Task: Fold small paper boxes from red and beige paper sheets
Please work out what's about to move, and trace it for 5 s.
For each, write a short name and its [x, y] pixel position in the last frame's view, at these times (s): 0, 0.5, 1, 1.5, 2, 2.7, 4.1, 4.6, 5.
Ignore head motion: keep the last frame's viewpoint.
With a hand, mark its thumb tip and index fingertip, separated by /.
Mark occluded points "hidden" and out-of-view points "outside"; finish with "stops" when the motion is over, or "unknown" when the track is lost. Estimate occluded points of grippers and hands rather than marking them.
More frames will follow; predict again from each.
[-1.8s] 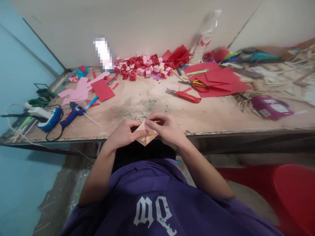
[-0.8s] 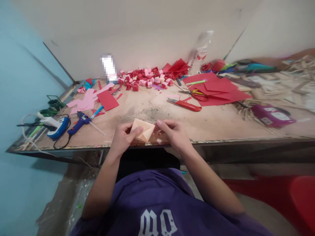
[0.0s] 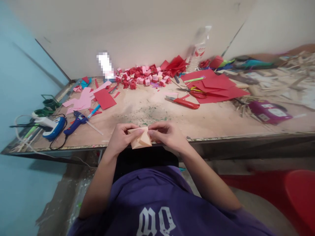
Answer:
folded beige paper: [141, 138] [142, 140] [142, 142] [141, 143] [146, 137] [147, 138] [145, 128] [142, 132] [140, 132]
left hand: [145, 131]/[143, 134] [146, 130]/[144, 133] [144, 129]/[144, 134] [145, 131]/[145, 134] [140, 128]/[138, 131] [142, 129]/[141, 133] [141, 128]/[137, 126] [146, 133]/[142, 127] [142, 129]/[139, 130]
right hand: [147, 131]/[146, 133] [145, 132]/[144, 135] [144, 133]/[143, 136] [144, 134]/[142, 138] [149, 127]/[149, 131] [149, 127]/[149, 131] [150, 127]/[151, 131] [147, 130]/[150, 136] [149, 122]/[143, 126]

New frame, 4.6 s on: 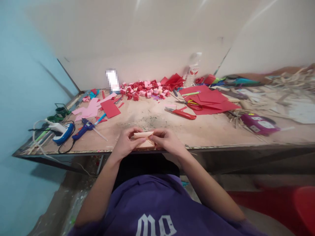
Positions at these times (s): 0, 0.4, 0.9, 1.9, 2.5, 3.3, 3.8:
folded beige paper: [144, 138] [142, 138] [146, 134] [145, 135] [148, 135] stops
left hand: [147, 139]/[143, 134] [144, 136]/[141, 136] [148, 144]/[145, 127] [145, 134]/[144, 136] [145, 133]/[144, 135] [141, 192]/[143, 188] unknown
right hand: [149, 137]/[151, 142] [150, 130]/[145, 134] [150, 135]/[146, 132] [148, 133]/[149, 138] stops

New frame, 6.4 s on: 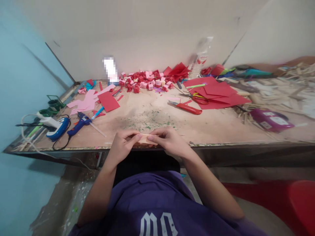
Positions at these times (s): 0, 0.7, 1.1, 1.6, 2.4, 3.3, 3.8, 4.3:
folded beige paper: [146, 139] [146, 134] [146, 135] [147, 138] [148, 142] [147, 137] [147, 134] [147, 132]
left hand: [142, 134]/[143, 140] [141, 133]/[138, 142] [142, 134]/[138, 144] [143, 137]/[137, 147] [145, 135]/[141, 144] [147, 136]/[147, 139] [143, 131]/[143, 134] [143, 133]/[143, 136]
right hand: [147, 137]/[151, 144] [146, 136]/[152, 143] [148, 134]/[151, 141] [148, 134]/[149, 139] [147, 137]/[147, 143] [147, 135]/[147, 133] [148, 134]/[144, 127] [149, 132]/[147, 134]

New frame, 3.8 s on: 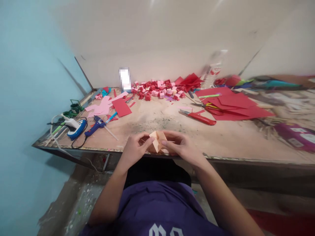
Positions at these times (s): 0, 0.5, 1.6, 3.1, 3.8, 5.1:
left hand: [155, 139]/[154, 141] [154, 140]/[155, 143] [160, 144]/[157, 141] [156, 142]/[157, 142] [158, 144]/[158, 141] unknown
right hand: [159, 142]/[155, 134] [161, 140]/[159, 141] [161, 142]/[159, 145] stops

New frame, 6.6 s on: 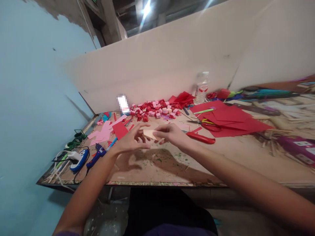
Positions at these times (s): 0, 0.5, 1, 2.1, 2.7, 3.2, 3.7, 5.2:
folded beige paper: [150, 134] [149, 139] [150, 141] [155, 137] [152, 138] stops
left hand: [152, 145]/[152, 129] [147, 135]/[146, 137] [149, 137]/[146, 141] [155, 131]/[152, 135] [150, 135]/[148, 140] [151, 137]/[148, 142] [151, 138]/[147, 143] [149, 135]/[148, 135]
right hand: [151, 134]/[152, 137] [149, 140]/[149, 142] [148, 141]/[149, 144] [151, 134]/[152, 140] [148, 142]/[148, 144] [148, 143]/[148, 145] [150, 140]/[151, 141] [153, 138]/[153, 140]

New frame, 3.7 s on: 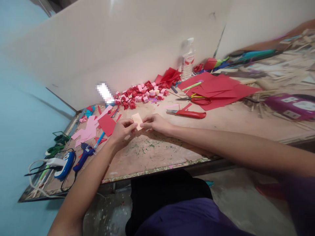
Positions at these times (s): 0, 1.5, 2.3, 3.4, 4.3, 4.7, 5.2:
folded beige paper: [138, 121] [139, 122] [143, 120] [142, 118] [137, 114] stops
left hand: [139, 124]/[136, 130] [137, 121]/[136, 121] [140, 125]/[136, 122] [138, 122]/[137, 124] [134, 120]/[132, 121] stops
right hand: [139, 126]/[141, 128] [142, 124]/[142, 125] [140, 121]/[145, 124] [141, 117]/[139, 118] [139, 119]/[140, 120] [140, 118]/[141, 119] [140, 120]/[143, 119]

